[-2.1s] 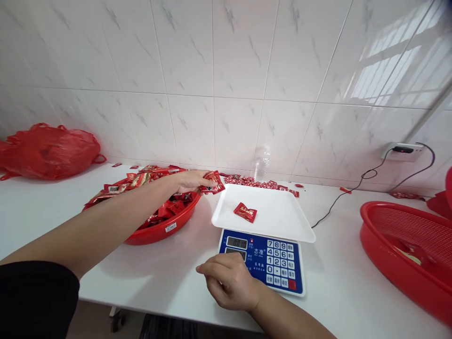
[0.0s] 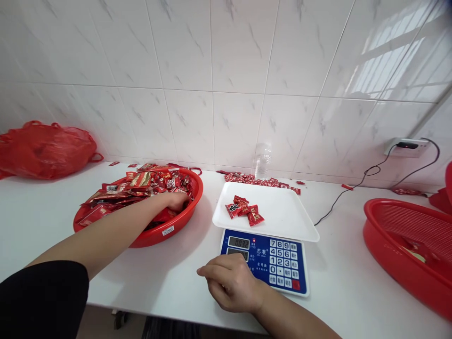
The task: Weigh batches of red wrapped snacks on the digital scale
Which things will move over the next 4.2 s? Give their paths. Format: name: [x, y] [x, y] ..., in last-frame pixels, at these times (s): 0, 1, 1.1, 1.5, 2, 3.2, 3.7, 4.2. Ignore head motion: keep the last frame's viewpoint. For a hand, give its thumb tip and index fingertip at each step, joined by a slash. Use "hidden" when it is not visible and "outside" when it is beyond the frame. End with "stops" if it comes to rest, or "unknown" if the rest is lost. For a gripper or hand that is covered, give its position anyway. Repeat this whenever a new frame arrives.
red packet with black and white lettering: hidden [247, 169] [250, 167] [234, 169] [231, 212] [231, 212] [231, 212] [239, 212]
bunch of red wrapped candies: hidden hidden hidden hidden [241, 177] [197, 209] [201, 214] [199, 213]
left hand: [185, 209]/[189, 205] [248, 175]/[247, 171] [251, 173]/[250, 169] [236, 177]/[240, 171] [244, 184]/[249, 176] [208, 204]/[208, 209] [212, 209]/[212, 212] [210, 207]/[210, 212]
right hand: [213, 279]/[197, 275] [209, 289]/[194, 286] [209, 290]/[193, 286] [208, 291]/[193, 286] [207, 292]/[192, 287] [264, 220]/[257, 210] [243, 210]/[240, 200] [234, 220]/[230, 205]

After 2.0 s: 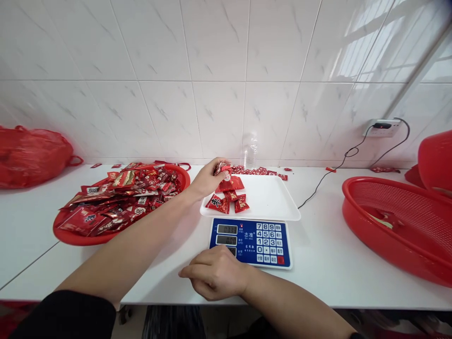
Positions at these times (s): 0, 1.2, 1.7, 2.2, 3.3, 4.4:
red packet with black and white lettering: [218, 203] [218, 203] [218, 203] [227, 203] [230, 200] [230, 200]
bunch of red wrapped candies: [224, 169] [181, 204] [185, 208] [183, 207] [187, 205] [190, 207]
left hand: [227, 175]/[232, 167] [192, 198]/[193, 203] [196, 202]/[196, 205] [194, 200]/[195, 205] [198, 200]/[198, 203] [201, 202]/[201, 205]
right hand: [195, 279]/[180, 277] [248, 208]/[242, 200] [228, 200]/[226, 192] [221, 211]/[217, 197] [233, 197]/[231, 188] [228, 198]/[231, 197]

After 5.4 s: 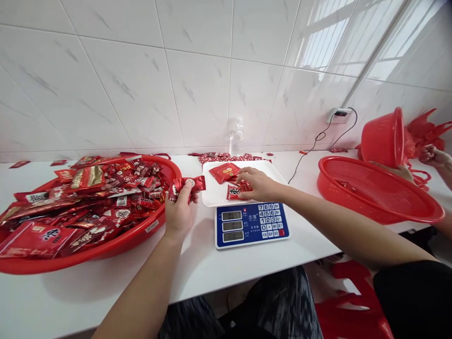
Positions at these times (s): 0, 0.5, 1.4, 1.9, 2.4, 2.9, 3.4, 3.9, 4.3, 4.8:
small red packet with gold print: [245, 186] [248, 187] [252, 183] [252, 179] [254, 181] [256, 183] stops
bunch of red wrapped candies: [188, 186] [191, 188] [192, 191] [194, 194] [191, 199] [201, 240] [200, 242] [208, 230] [206, 225] [208, 225]
narrow red and yellow candy: hidden hidden hidden hidden hidden [158, 203] [152, 201] [226, 173] [231, 178] [231, 178]
left hand: [191, 183]/[193, 187] [190, 183]/[194, 179] [192, 187]/[193, 183] [197, 191]/[194, 186] [200, 196]/[200, 192] [209, 255]/[217, 249] [208, 253]/[214, 249] [216, 241]/[221, 237] [215, 236]/[220, 232] [217, 234]/[221, 230]
right hand: [238, 195]/[237, 187] [243, 174]/[241, 166] [250, 191]/[244, 177] [248, 184]/[243, 173] [226, 180]/[220, 171] [155, 205]/[161, 201] [153, 194]/[157, 196] [228, 168]/[230, 172] [243, 172]/[240, 171] [248, 178]/[240, 175]

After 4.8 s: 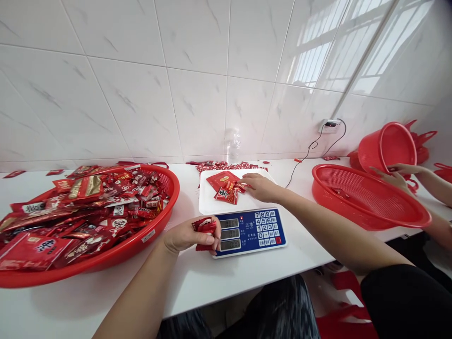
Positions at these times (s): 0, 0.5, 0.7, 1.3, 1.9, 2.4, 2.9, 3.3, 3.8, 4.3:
small red packet with gold print: [256, 190] [258, 189] [256, 190] [250, 175] [200, 199] [201, 199] [200, 199] [197, 202] [189, 207] [193, 208]
bunch of red wrapped candies: [206, 234] [191, 207] [189, 205] [197, 209] [190, 207] [190, 208] [189, 208] [186, 207] [179, 199] [185, 199]
narrow red and yellow candy: [230, 186] [230, 186] [230, 186] [230, 186] [232, 190] [234, 194] [238, 194] stops
left hand: [214, 242]/[219, 238] [196, 200]/[202, 202] [194, 199]/[199, 201] [201, 201]/[209, 197] [196, 196]/[198, 193] [195, 197]/[198, 192] [194, 198]/[197, 192] [193, 199]/[192, 192] [187, 193]/[189, 191] [195, 197]/[198, 191]
right hand: [245, 186]/[237, 184] [256, 194]/[250, 185] [255, 196]/[248, 186] [252, 182]/[242, 171] [227, 189]/[220, 179] [228, 198]/[224, 185] [231, 194]/[226, 181] [292, 205]/[289, 197] [292, 214]/[288, 205] [290, 214]/[286, 206]

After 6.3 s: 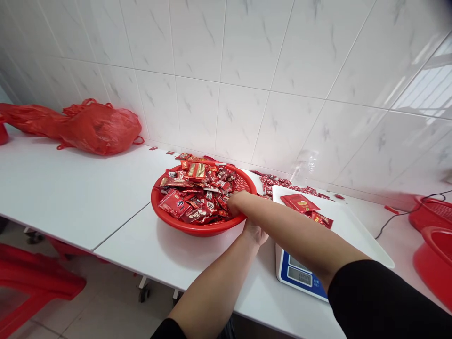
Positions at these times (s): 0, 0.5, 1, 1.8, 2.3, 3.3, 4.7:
large flat red snack packet: [299, 202] [299, 202] [299, 202] [299, 202] [299, 202] [299, 202] [286, 190]
small red packet with gold print: hidden hidden [270, 211] [280, 205] [283, 208] [276, 206] [276, 205]
red packet with black and white lettering: [315, 216] [315, 216] [315, 216] [315, 216] [315, 216] [333, 198] hidden
bunch of red wrapped candies: hidden hidden [264, 203] [273, 198] [276, 200] [269, 197] [269, 197]
small red wrapped candy: hidden [216, 189] [233, 165] [321, 207] [321, 207] hidden hidden

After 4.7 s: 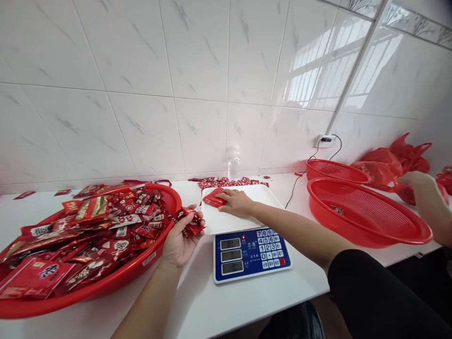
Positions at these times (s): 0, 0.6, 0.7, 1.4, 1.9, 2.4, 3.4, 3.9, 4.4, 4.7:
large flat red snack packet: [215, 198] [255, 173] [282, 168] hidden hidden hidden hidden hidden hidden hidden
small red packet with gold print: [195, 223] [195, 223] [195, 223] [213, 210] [239, 203] stops
bunch of red wrapped candies: [184, 218] [184, 218] [184, 219] [212, 223] [234, 194] [231, 205] [230, 212] stops
small red snack packet: hidden hidden hidden hidden hidden hidden hidden hidden [163, 219] [168, 189]
left hand: [194, 216]/[195, 208] [194, 217]/[194, 207] [194, 216]/[195, 207] [221, 217]/[215, 209] [236, 203]/[236, 188] [237, 197]/[230, 186] [187, 199]/[188, 198] [159, 242]/[171, 221] [165, 224]/[168, 218] [177, 196]/[173, 191]
right hand: [217, 208]/[215, 195] [264, 178]/[259, 176] [289, 174]/[286, 170] [270, 217]/[264, 209] [276, 249]/[274, 246] [280, 252]/[277, 247] [282, 260]/[279, 253] [283, 258]/[280, 252] [282, 257]/[278, 250] [281, 256]/[278, 249]

